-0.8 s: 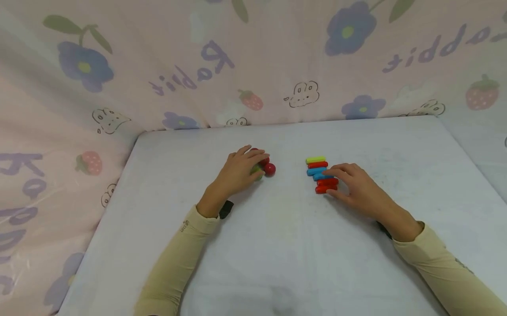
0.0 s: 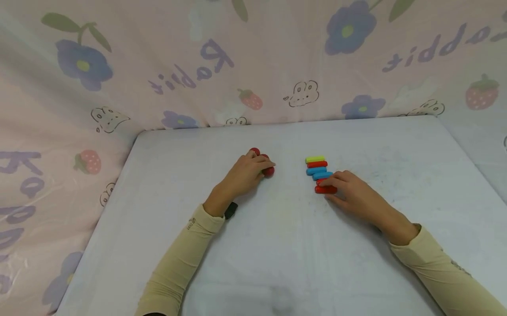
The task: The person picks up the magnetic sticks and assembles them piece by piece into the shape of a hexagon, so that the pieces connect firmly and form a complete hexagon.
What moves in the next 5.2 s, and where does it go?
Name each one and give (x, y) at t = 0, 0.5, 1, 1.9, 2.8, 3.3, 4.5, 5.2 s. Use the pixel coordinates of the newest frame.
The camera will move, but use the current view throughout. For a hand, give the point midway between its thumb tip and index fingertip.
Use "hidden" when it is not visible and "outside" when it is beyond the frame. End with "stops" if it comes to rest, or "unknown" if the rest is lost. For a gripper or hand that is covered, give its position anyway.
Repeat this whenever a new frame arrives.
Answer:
red magnetic ball: (269, 170) (268, 171) (268, 171) (263, 183) (253, 202) stops
red magnetic stick: (326, 190) (325, 189) (326, 189) (326, 190) (326, 191) (326, 187) (294, 197) (271, 201)
left hand: (271, 171) (271, 171) (270, 173) (265, 185) (257, 206) stops
right hand: (327, 193) (328, 193) (329, 193) (329, 193) (328, 194) (331, 191) (296, 201) (275, 204)

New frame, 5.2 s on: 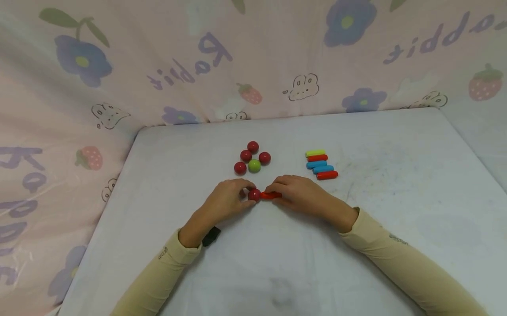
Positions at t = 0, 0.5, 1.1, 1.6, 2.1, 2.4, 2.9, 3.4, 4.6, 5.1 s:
red magnetic ball: (265, 158) (265, 158) (265, 158) (265, 158) (265, 159) (265, 159) (270, 159) (274, 164) (285, 165) (291, 171)
right hand: (274, 199) (274, 199) (272, 202) (281, 172) (268, 162) (266, 161) (268, 161) (275, 167) (288, 167) (295, 173)

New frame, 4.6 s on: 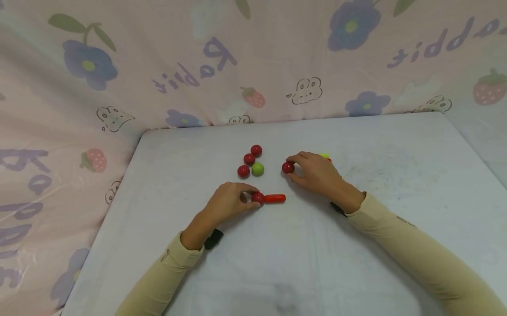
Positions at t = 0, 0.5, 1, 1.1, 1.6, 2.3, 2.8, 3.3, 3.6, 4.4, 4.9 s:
red magnetic ball: (288, 168) (295, 174) (295, 182) (296, 185) (292, 197) stops
right hand: (291, 170) (298, 176) (299, 185) (300, 187) (296, 200) (295, 199) (295, 200) (331, 182) (334, 183) (334, 187) (331, 182)

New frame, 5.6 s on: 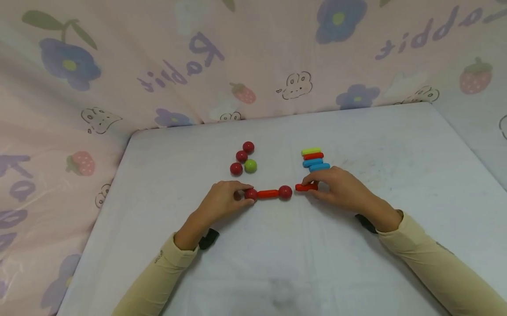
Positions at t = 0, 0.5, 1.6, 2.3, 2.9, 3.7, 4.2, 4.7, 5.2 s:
red magnetic ball: (250, 195) (249, 193) (239, 189) hidden hidden hidden hidden hidden hidden
red magnetic stick: (268, 194) (266, 192) (254, 188) (243, 193) hidden hidden hidden hidden hidden
red magnetic ball: (285, 192) (283, 190) (271, 188) (253, 193) (250, 193) stops
red magnetic stick: (307, 187) (300, 188) (288, 188) (269, 193) (266, 194) stops
right hand: (310, 192) (307, 192) (294, 193) (275, 197) (271, 179) (254, 169) stops

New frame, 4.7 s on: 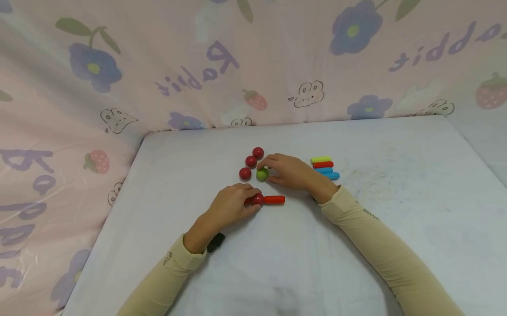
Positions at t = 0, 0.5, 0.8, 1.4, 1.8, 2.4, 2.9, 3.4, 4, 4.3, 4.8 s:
green magnetic ball: (262, 175) (263, 175) (264, 175) (263, 175) (262, 176) (265, 176) (277, 179) (291, 183) (296, 188) (295, 194) (297, 196)
right hand: (265, 176) (265, 177) (266, 177) (265, 176) (264, 178) (266, 179) (279, 180) (293, 184) (298, 191) (298, 197) (299, 199)

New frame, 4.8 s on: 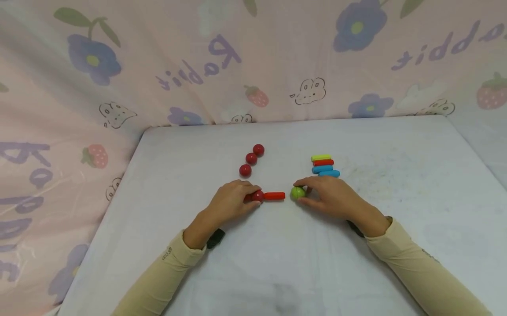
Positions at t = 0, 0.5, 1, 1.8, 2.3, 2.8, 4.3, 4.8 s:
blue magnetic stick: (330, 174) (330, 174) (330, 174) (330, 174) (330, 174) (331, 176) (318, 185) (308, 194)
right hand: (300, 196) (294, 200) (295, 199) (306, 190) (330, 177) (332, 179) (321, 189) (311, 198)

